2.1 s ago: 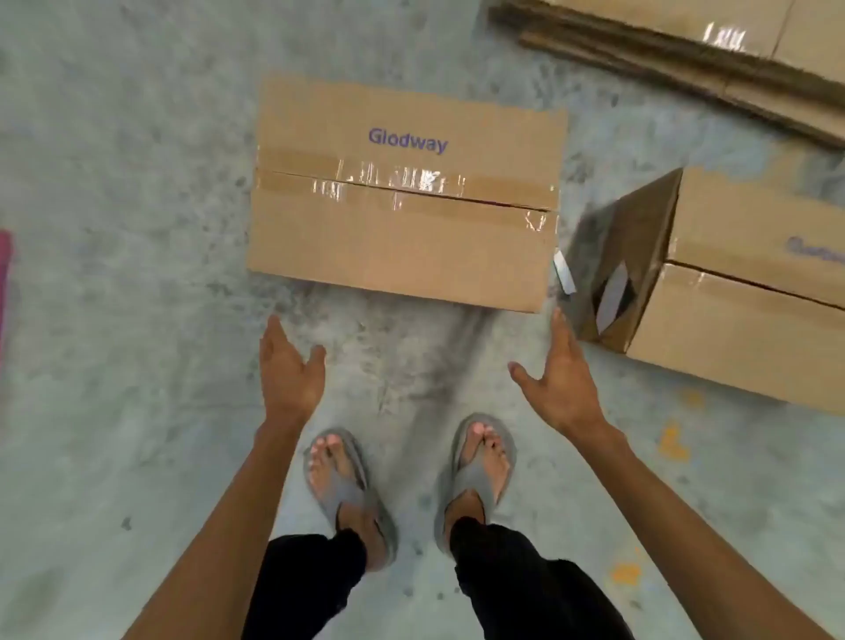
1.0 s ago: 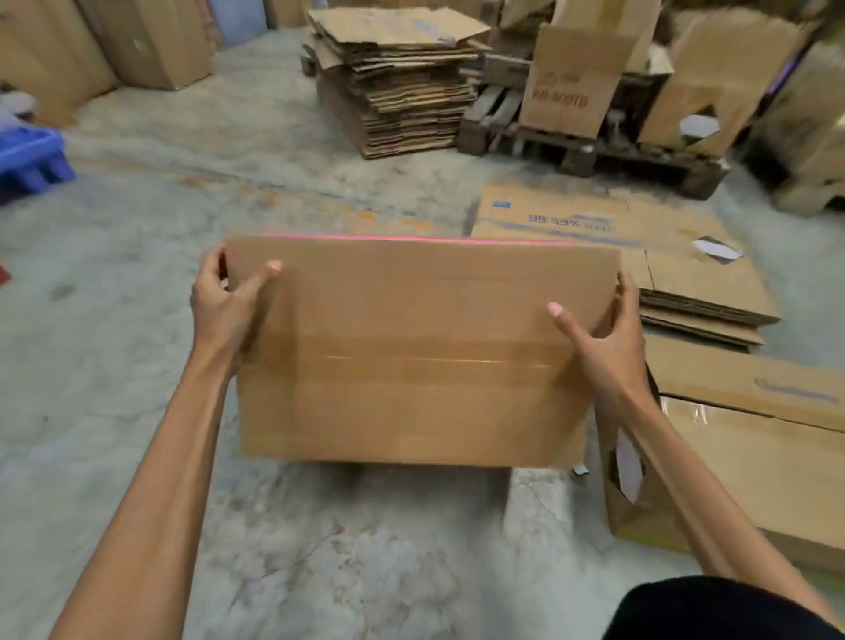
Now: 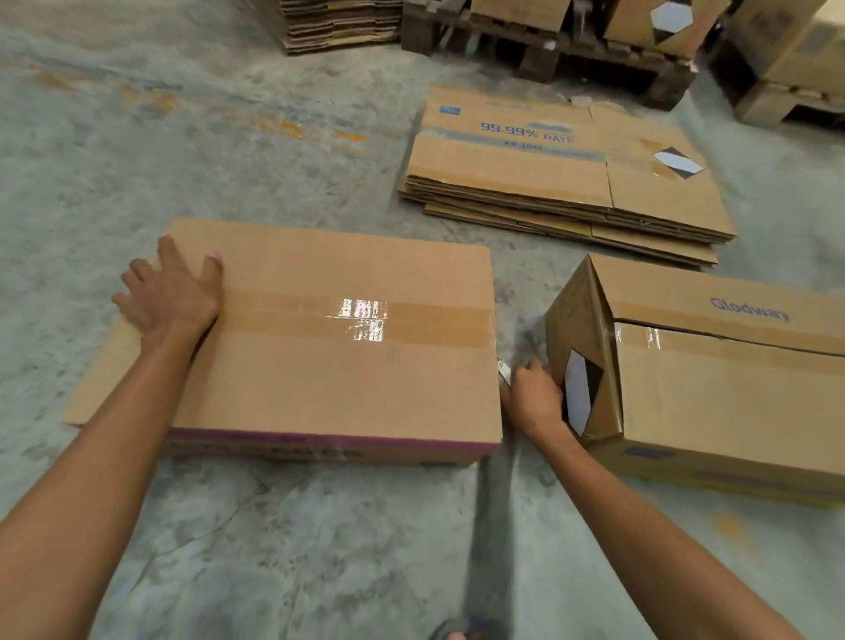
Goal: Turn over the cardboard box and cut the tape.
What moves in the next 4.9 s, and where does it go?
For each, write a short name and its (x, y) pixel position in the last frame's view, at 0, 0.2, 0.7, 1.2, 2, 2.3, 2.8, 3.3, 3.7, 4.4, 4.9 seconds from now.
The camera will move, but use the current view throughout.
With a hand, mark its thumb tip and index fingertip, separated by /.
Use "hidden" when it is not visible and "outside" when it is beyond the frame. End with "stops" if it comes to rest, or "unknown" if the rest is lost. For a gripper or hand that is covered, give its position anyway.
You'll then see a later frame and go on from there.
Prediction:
cardboard box with pink stripe: (317, 340) (317, 341) (352, 371) (380, 394) (396, 377) (409, 377) (394, 390) (389, 393) (391, 395) (409, 387) (409, 391)
small knife with white handle: (506, 373) (503, 367) (515, 220) (193, 200) (182, 257) (182, 269) (150, 343) (142, 353) (151, 351) (192, 271) (186, 321)
left hand: (213, 257)/(162, 245) (211, 259)/(160, 243) (241, 276)/(196, 256) (227, 391)/(163, 405) (208, 344)/(169, 373) (166, 360)/(166, 372) (129, 401)/(144, 396) (116, 409)/(139, 404) (119, 408)/(145, 403) (168, 365)/(167, 376) (164, 360)/(167, 372)
right hand: (500, 379)/(519, 388) (515, 374)/(511, 370) (531, 229)/(525, 244) (189, 185)/(198, 188) (199, 253)/(198, 261) (182, 263)/(183, 268) (139, 324)/(139, 343) (133, 340)/(137, 361) (135, 340)/(145, 354) (189, 262)/(183, 264) (180, 303)/(164, 313)

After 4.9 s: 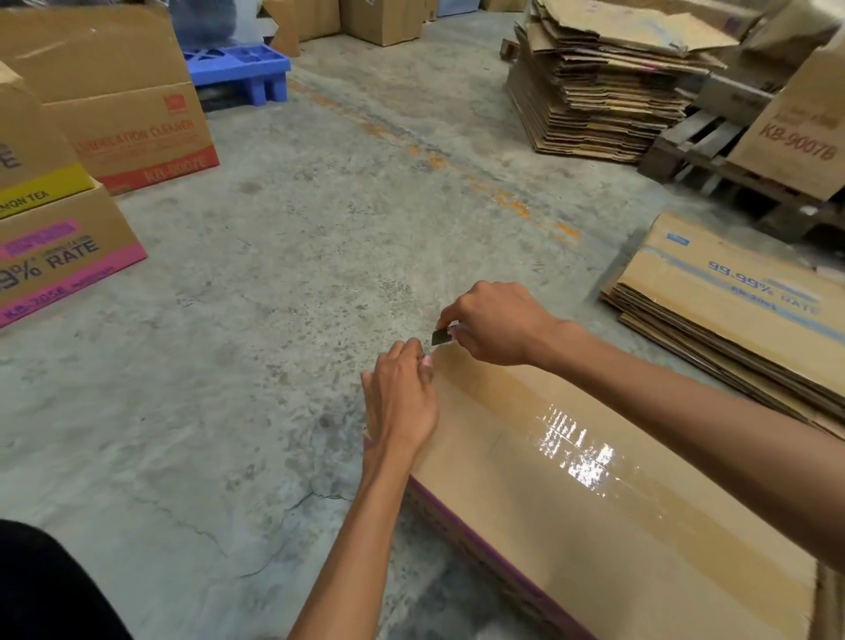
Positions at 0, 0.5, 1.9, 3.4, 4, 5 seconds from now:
cardboard box with pink stripe: (607, 482) (581, 479) (551, 475) (541, 485) (528, 488) (530, 493)
small knife with white handle: (448, 334) (447, 345) (411, 339) (407, 364) (436, 385) (500, 424)
left hand: (421, 354)/(423, 364) (396, 350)/(401, 362) (382, 364)/(381, 368) (375, 374)/(382, 368) (379, 367)/(381, 365) (378, 363)/(379, 362)
right hand: (454, 320)/(434, 321) (447, 326)/(431, 330) (422, 328)/(399, 326) (434, 362)/(421, 361) (459, 372)/(443, 371) (521, 409)/(498, 409)

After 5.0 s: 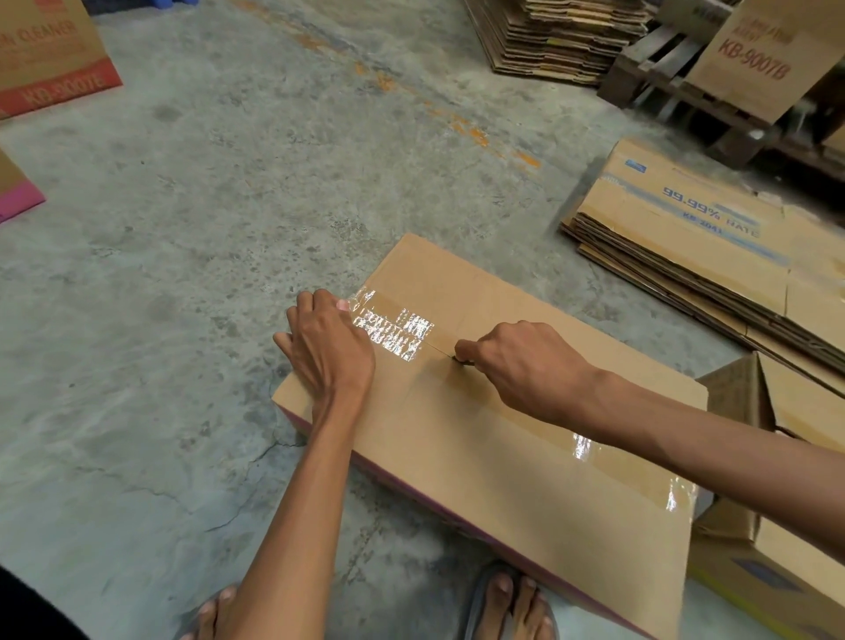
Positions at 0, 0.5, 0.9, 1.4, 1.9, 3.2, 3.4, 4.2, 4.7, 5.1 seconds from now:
cardboard box with pink stripe: (495, 422) (461, 385) (404, 314) (414, 321) (405, 314) (427, 303) (435, 302) stops
small knife with white handle: (463, 359) (523, 361) (454, 273) (505, 306) (561, 356) (648, 428) (645, 429) (615, 437) (630, 407) (631, 410)
left hand: (332, 305)/(333, 305) (324, 258)/(317, 259) (401, 244)/(386, 211) (413, 245)/(399, 215) (412, 247)/(398, 216) (539, 428)/(550, 350) (547, 430)/(527, 381) (535, 415)/(530, 423) (545, 403)/(534, 410) (545, 387)/(549, 340)
right hand: (485, 342)/(462, 344) (527, 366)/(506, 357) (448, 274)/(442, 279) (504, 317)/(486, 318) (587, 388)/(555, 372) (601, 444)/(591, 419) (598, 445)/(586, 420) (574, 455)/(562, 431) (580, 406)/(577, 404) (585, 418)/(579, 414)

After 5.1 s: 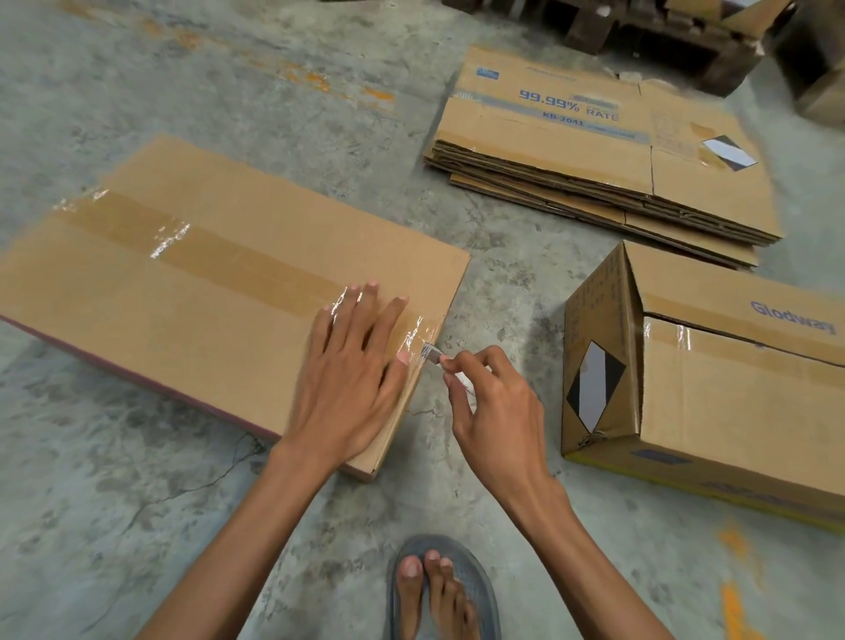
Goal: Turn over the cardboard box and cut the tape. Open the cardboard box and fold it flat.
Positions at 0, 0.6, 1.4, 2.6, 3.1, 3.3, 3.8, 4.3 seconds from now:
cardboard box with pink stripe: (244, 293) (245, 292) (258, 257) (295, 290) (299, 252) (288, 220) (247, 23) (253, 174)
small knife with white handle: (448, 366) (468, 322) (475, 373) stops
left hand: (401, 352)/(395, 298) (400, 347)/(392, 297) (359, 249)/(348, 221) (117, 366)/(116, 270) (246, 267)/(141, 227) (214, 229)/(171, 240) outside outside/(3, 215)
right hand: (453, 370)/(449, 367) (474, 329)/(472, 324) (483, 296)/(470, 310) (449, 370)/(454, 268) (379, 282)/(418, 260) (399, 235)/(409, 231) (522, 34)/(501, 48) (491, 197)/(480, 198)

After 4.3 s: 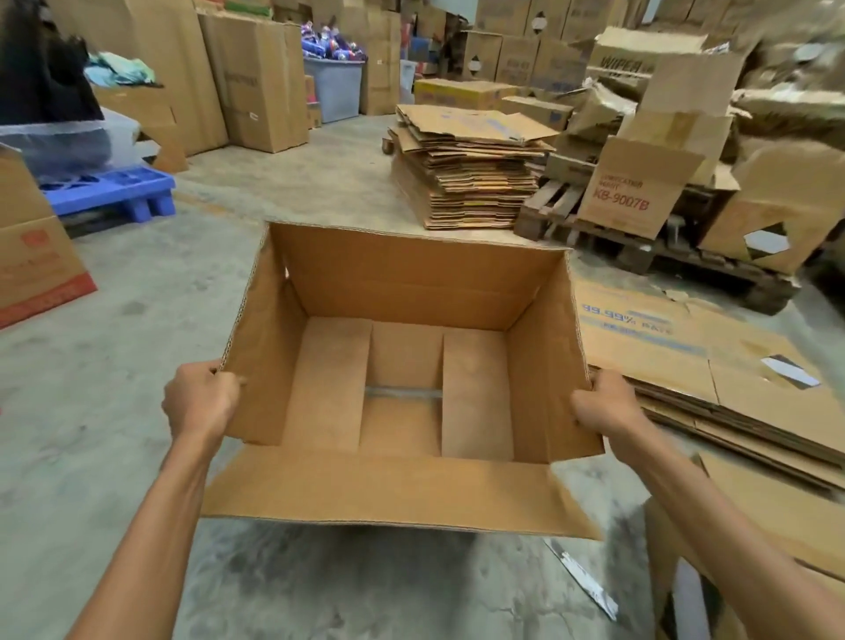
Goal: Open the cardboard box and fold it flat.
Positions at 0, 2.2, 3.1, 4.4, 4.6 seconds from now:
cardboard box with pink stripe: (407, 376) (469, 341) (384, 339) (372, 474) (376, 478)
right hand: (579, 409)/(570, 409) (443, 364)/(415, 377) (379, 352)/(391, 363) (396, 476)/(408, 440) (394, 475)/(409, 438)

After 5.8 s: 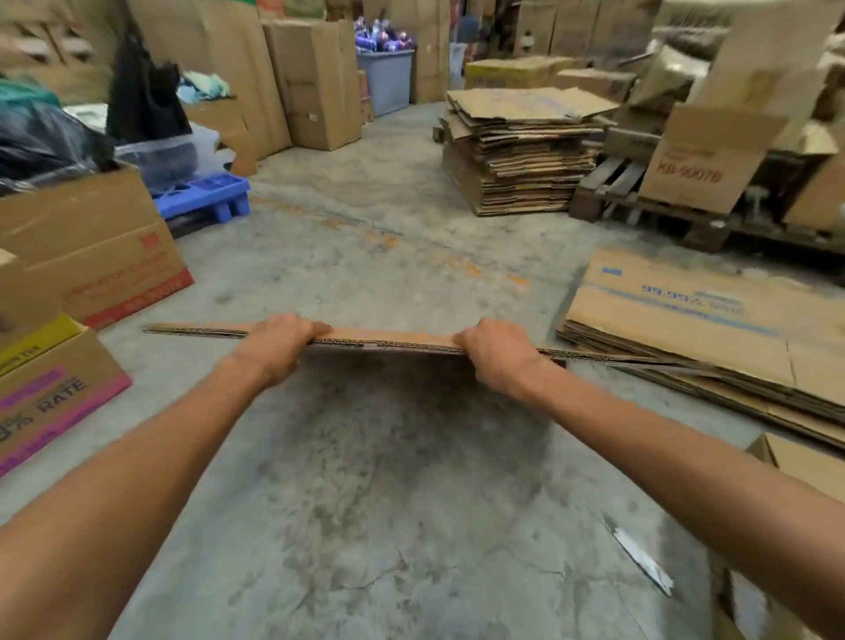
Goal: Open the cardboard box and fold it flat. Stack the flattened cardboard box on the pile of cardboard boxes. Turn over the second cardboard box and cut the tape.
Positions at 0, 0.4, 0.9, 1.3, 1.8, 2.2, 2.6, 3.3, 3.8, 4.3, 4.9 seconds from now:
cardboard box with pink stripe: (409, 343) (512, 152) (788, 236) (740, 323) stops
cardboard box with yellow stripe: (786, 541) (786, 541) (786, 541) (786, 541) (786, 541) (786, 541) outside (672, 371) (471, 402) (449, 445) (436, 436)
small knife with white handle: (640, 557) (640, 557) (640, 557) (640, 557) (640, 557) (640, 557) (640, 557) (640, 557) (640, 557) (640, 557) (662, 482)
left hand: (293, 351)/(332, 321) (367, 160)/(411, 126) (634, 266)/(675, 239) (665, 385)/(660, 330) (733, 411)/(723, 390) outside/(792, 569) outside/(793, 546) (599, 269)/(604, 280) (427, 291)/(390, 308) (384, 341)/(345, 354) (361, 395)/(319, 401)
right hand: (488, 355)/(466, 347) (620, 153)/(580, 144) outside (728, 398)/(759, 361) (816, 384)/(814, 367) outside outside outside (627, 335)/(669, 323) (634, 479)/(630, 470) (663, 484)/(667, 487)

